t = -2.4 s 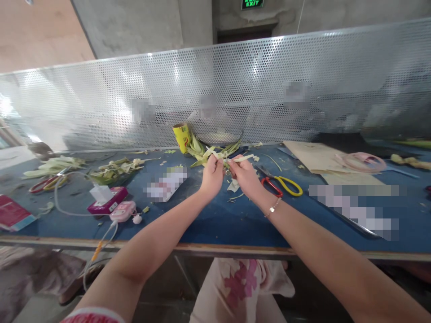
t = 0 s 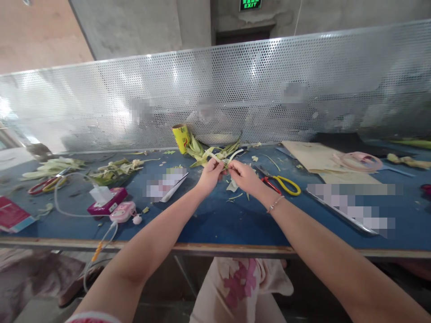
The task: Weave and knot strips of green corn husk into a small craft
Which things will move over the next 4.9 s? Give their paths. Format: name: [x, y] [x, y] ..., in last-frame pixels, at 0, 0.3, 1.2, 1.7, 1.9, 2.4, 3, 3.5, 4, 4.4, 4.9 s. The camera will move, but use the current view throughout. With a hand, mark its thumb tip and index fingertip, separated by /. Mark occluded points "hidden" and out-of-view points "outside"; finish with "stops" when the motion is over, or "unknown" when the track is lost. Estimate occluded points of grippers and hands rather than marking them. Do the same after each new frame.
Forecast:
left hand: [226, 160]/[222, 166] [224, 160]/[219, 165] [225, 164]/[223, 169] [218, 169]/[218, 160] [223, 168]/[221, 161] [227, 163]/[223, 165] [221, 160]/[220, 161] [224, 170]/[226, 162] [224, 168]/[224, 162] [226, 170]/[224, 167] [223, 173]/[225, 172]
right hand: [229, 171]/[230, 174] [227, 171]/[227, 175] [225, 174]/[225, 170] [226, 172]/[227, 175] [227, 172]/[228, 174] [227, 171]/[228, 176] [228, 166]/[229, 169] [232, 160]/[237, 165] [234, 162]/[231, 164] [233, 168]/[232, 170] [231, 171]/[231, 175]

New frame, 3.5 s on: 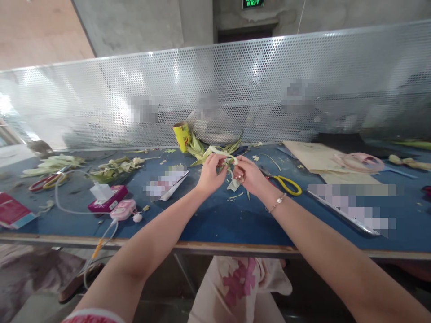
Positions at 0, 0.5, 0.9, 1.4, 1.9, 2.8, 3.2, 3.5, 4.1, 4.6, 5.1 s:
left hand: [225, 169]/[227, 161] [225, 167]/[225, 161] [227, 169]/[225, 166] [224, 172]/[226, 171] [225, 171]/[226, 169] [231, 167]/[227, 167] [231, 168]/[228, 166] [233, 171]/[229, 170] [231, 171]/[228, 169] [228, 166]/[228, 164] [228, 166]/[225, 162]
right hand: [233, 159]/[238, 164] [234, 161]/[232, 164] [233, 167]/[233, 169] [232, 171]/[232, 174] [231, 169]/[231, 175] [233, 165]/[230, 166] [233, 167]/[231, 169] [232, 167]/[232, 172] [232, 168]/[232, 173] [236, 165]/[233, 162] [234, 167]/[235, 170]

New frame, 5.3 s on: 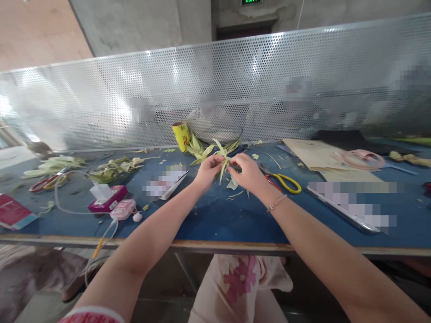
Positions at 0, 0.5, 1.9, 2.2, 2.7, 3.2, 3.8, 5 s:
woven green corn husk strips: [225, 161] [225, 160] [222, 163] [223, 161] [229, 163] [231, 164] [234, 166] [224, 167]
left hand: [228, 164]/[223, 160] [223, 160]/[224, 163] [219, 157]/[221, 165] [221, 156]/[220, 162] [227, 164]/[224, 162] [228, 161]/[230, 161] [233, 167]/[233, 175] [226, 159]/[224, 169]
right hand: [229, 167]/[230, 169] [231, 165]/[227, 168] [226, 165]/[223, 170] [229, 165]/[228, 167] [236, 160]/[236, 161] [233, 161]/[236, 162] [235, 163]/[237, 162] [232, 174]/[223, 166]

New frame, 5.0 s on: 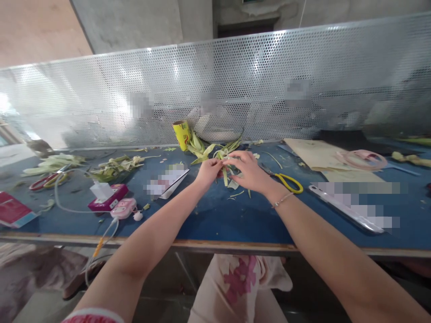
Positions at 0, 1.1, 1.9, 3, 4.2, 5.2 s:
right hand: [233, 173]/[224, 165] [232, 165]/[231, 167] [232, 160]/[233, 154] [237, 154]/[234, 163] [235, 155]/[235, 163] [225, 168]/[233, 168]

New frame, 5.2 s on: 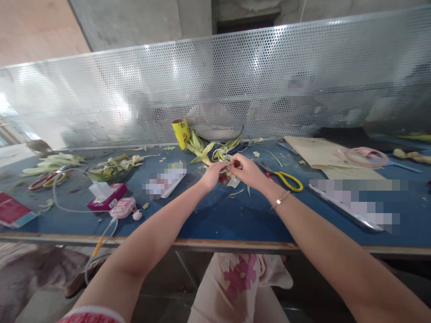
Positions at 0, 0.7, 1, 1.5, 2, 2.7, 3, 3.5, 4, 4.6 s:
left hand: [226, 162]/[228, 169] [225, 167]/[225, 162] [224, 166]/[225, 163] [225, 164]/[227, 162] [231, 163]/[232, 164] [231, 162]/[226, 166] [229, 160]/[224, 165] [231, 161]/[225, 164] [231, 160]/[224, 164] [222, 158]/[220, 164]
right hand: [224, 167]/[233, 167] [234, 159]/[237, 160] [232, 160]/[231, 161] [231, 163]/[229, 163] [232, 165]/[233, 164] [229, 161]/[232, 164] [232, 155]/[232, 163] [230, 161]/[233, 164] [229, 162]/[230, 164] [228, 158]/[225, 162]

